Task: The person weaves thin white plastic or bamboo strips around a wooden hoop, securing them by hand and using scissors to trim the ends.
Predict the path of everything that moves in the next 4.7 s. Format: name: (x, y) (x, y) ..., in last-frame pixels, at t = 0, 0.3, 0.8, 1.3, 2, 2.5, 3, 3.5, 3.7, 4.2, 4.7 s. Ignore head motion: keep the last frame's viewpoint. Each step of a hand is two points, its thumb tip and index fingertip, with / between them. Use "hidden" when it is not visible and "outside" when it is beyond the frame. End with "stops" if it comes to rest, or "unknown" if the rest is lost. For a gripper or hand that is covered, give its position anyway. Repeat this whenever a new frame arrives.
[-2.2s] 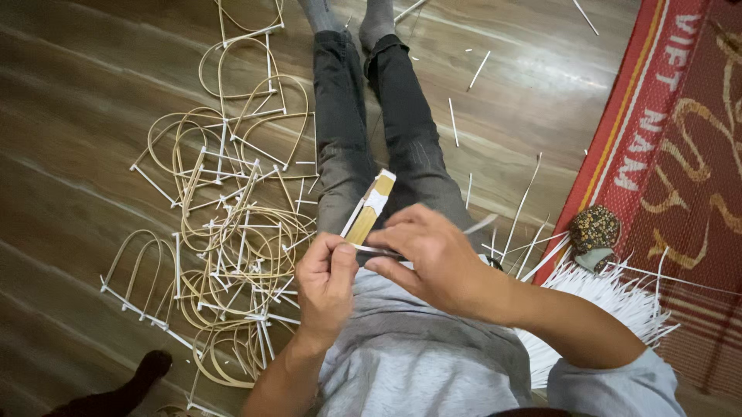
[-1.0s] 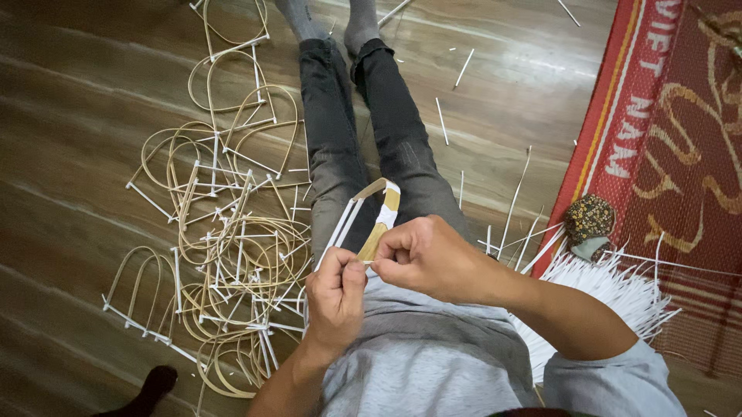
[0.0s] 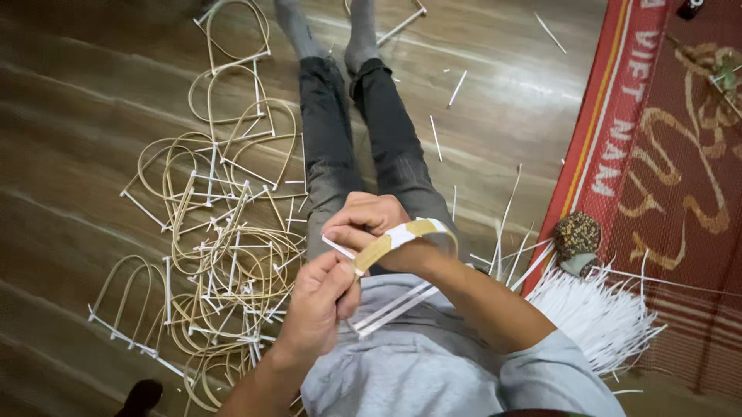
double bamboo hoop with white bindings: (400, 266) (354, 212) (343, 197) (359, 193) (318, 165) (446, 270) (331, 213) (290, 193) (345, 187) stops
thin white binding strip: (336, 246) (362, 244) (322, 244) (314, 252) (382, 198) (366, 235) (371, 255) (360, 191) (344, 159) (370, 192) (379, 196)
left hand: (347, 259)/(358, 272) (338, 240)/(349, 248) (328, 209)/(338, 215) (335, 231)/(339, 240) (290, 202)/(295, 211) (385, 300)/(393, 304) (349, 253)/(357, 249) (322, 222)/(326, 225) (320, 225)/(337, 236) (320, 216)/(334, 231) (323, 211)/(337, 226)
right hand: (329, 233)/(329, 231) (379, 259)/(372, 235) (371, 270)/(370, 267) (367, 224)/(365, 226) (523, 223)/(526, 213) (359, 212)/(354, 208) (377, 256)/(370, 236) (388, 240)/(385, 240) (386, 214)/(385, 223) (385, 233)/(384, 240) (394, 233)/(391, 238)

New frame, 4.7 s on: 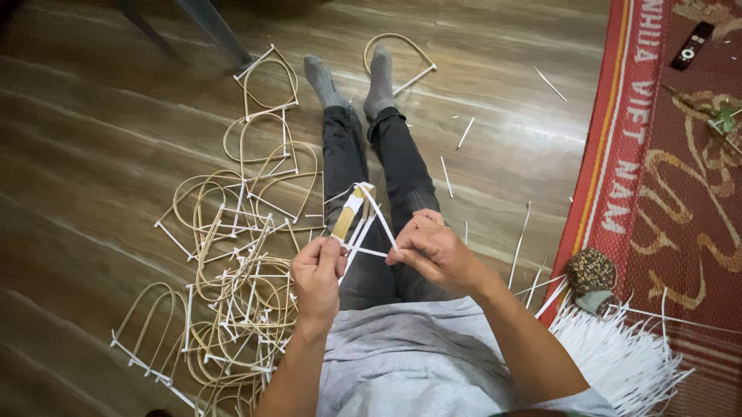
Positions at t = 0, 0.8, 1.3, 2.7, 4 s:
double bamboo hoop with white bindings: (352, 220) (372, 227) (422, 269) (232, 223) (346, 212)
thin white binding strip: (383, 222) (367, 272) (345, 258) (406, 225) (339, 260)
left hand: (331, 238)/(344, 252) (352, 263)/(352, 271) (378, 293)/(391, 305) (232, 223)/(245, 225) (366, 256)/(369, 251)
right hand: (395, 256)/(393, 261) (380, 275)/(379, 263) (330, 242)/(333, 232) (521, 194)/(507, 194) (357, 265)/(354, 249)

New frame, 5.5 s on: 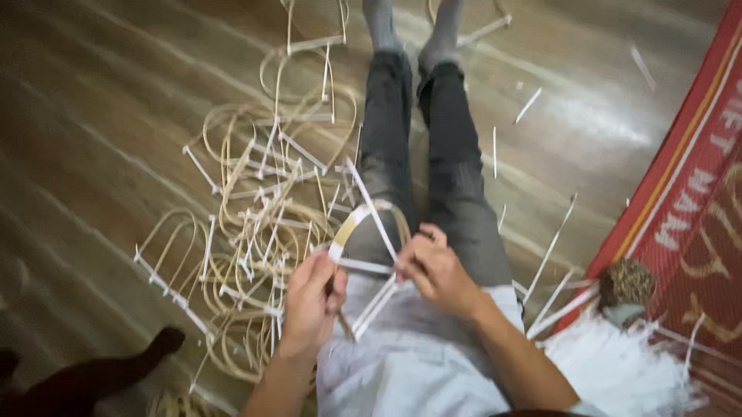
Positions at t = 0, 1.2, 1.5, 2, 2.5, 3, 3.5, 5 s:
double bamboo hoop with white bindings: (371, 261) (311, 253) (290, 317) (314, 329) (318, 329) (313, 329) stops
thin white binding strip: (380, 226) (353, 217) (217, 262) (332, 323) (240, 288) (359, 272) (368, 270) (388, 253)
left hand: (324, 256)/(338, 261) (257, 232)/(266, 235) (350, 256)/(348, 236) (373, 269)/(370, 244) (362, 271)/(358, 254) (372, 291)/(367, 286) (380, 282)/(375, 278) (395, 260)/(386, 255)
right hand: (406, 264)/(405, 268) (410, 270)/(402, 249) (395, 243)/(383, 230) (391, 266)/(380, 259) stops

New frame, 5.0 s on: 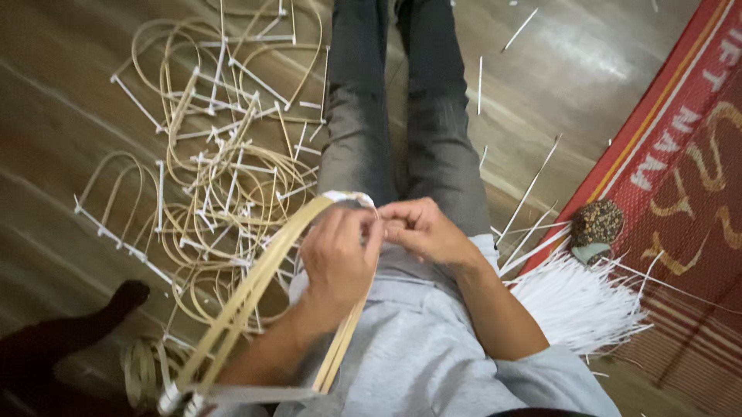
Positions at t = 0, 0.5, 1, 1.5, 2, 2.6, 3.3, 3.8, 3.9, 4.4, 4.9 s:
double bamboo hoop with white bindings: (290, 299) (284, 301) (293, 301) (299, 306) (309, 300) (309, 303) (301, 295) (255, 125) (268, 108) (348, 172) (313, 145)
thin white binding strip: (373, 214) (375, 219) (359, 273) (337, 253) (367, 261) (352, 241) (326, 177) (180, 50) outside (315, 117) (297, 134)
left hand: (382, 224)/(372, 219) (377, 225)/(370, 226) (352, 224)/(351, 213) (338, 219)/(337, 204) (350, 226)/(353, 204) (373, 238)/(367, 222) (359, 242)/(370, 244) (245, 147)/(259, 145) (264, 154)/(275, 150) (292, 163)/(305, 150) (284, 166)/(279, 174)
right hand: (382, 230)/(369, 221) (382, 234)/(368, 225) (372, 234)/(354, 212) (376, 234)/(358, 201) (379, 235)/(361, 204) (381, 238)/(365, 208) (371, 226)/(354, 203) (504, 245)/(503, 249) (494, 257)/(495, 261) (482, 257)/(483, 260) (492, 229)/(495, 226)

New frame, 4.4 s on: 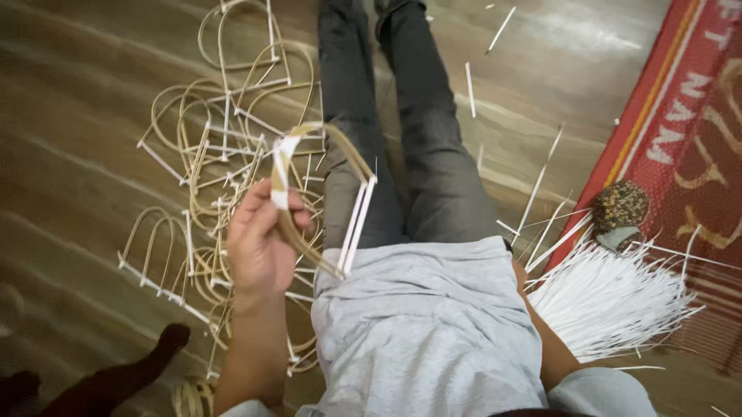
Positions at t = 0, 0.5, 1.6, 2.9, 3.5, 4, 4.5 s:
double bamboo hoop with white bindings: (322, 197) (285, 177) (273, 171) (270, 364) hidden hidden hidden
thin white binding strip: (282, 151) (267, 169) (332, 195) (336, 229) (344, 222) (349, 219) (513, 175)
black scissors: hidden hidden (347, 294) (412, 198) (410, 205) (417, 189) (682, 191)
left hand: (267, 197)/(277, 183) (259, 201)/(255, 209) (308, 209)/(276, 197) (268, 346)/(283, 345) (343, 368)/(354, 371) (356, 378)/(363, 381) (256, 284)/(252, 286)
right hand: (492, 256)/(495, 259) (498, 227)/(501, 223) (340, 325)/(350, 331) (390, 236)/(395, 230) (394, 235)/(400, 231) (402, 220)/(409, 212) (585, 207)/(595, 201)

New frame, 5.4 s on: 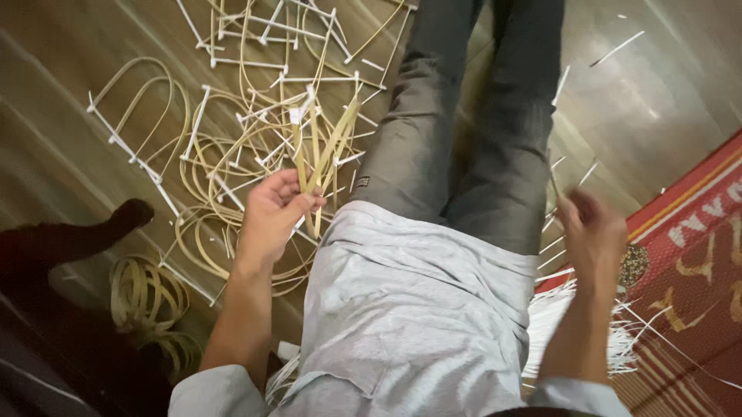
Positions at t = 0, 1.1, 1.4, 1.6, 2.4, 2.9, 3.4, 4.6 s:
bamboo hoop with white crossbar: (330, 156) (394, 145) (396, 176) (469, 145) (469, 161) (467, 164) (471, 125) (498, 137)
bamboo hoop with white crossbar: (304, 156) (215, 117) (173, 184) (184, 169) (225, 176) (225, 176) hidden hidden
bamboo hoop with white crossbar: hidden hidden hidden hidden (313, 150) (284, 166) (458, 116) (480, 134)
left hand: (311, 195)/(312, 177) (191, 164)/(197, 157) (132, 164)/(165, 147) (220, 171)/(213, 159) (325, 148)/(324, 152) (277, 166)/(276, 154) (447, 185)/(461, 157) (468, 111)/(455, 123)
right hand: (559, 207)/(565, 195) (386, 201)/(371, 186) (419, 249)/(406, 237) (461, 243)/(451, 234) (456, 230)/(452, 216) (453, 232)/(449, 217) (439, 217)/(433, 200) (513, 136)/(505, 118)

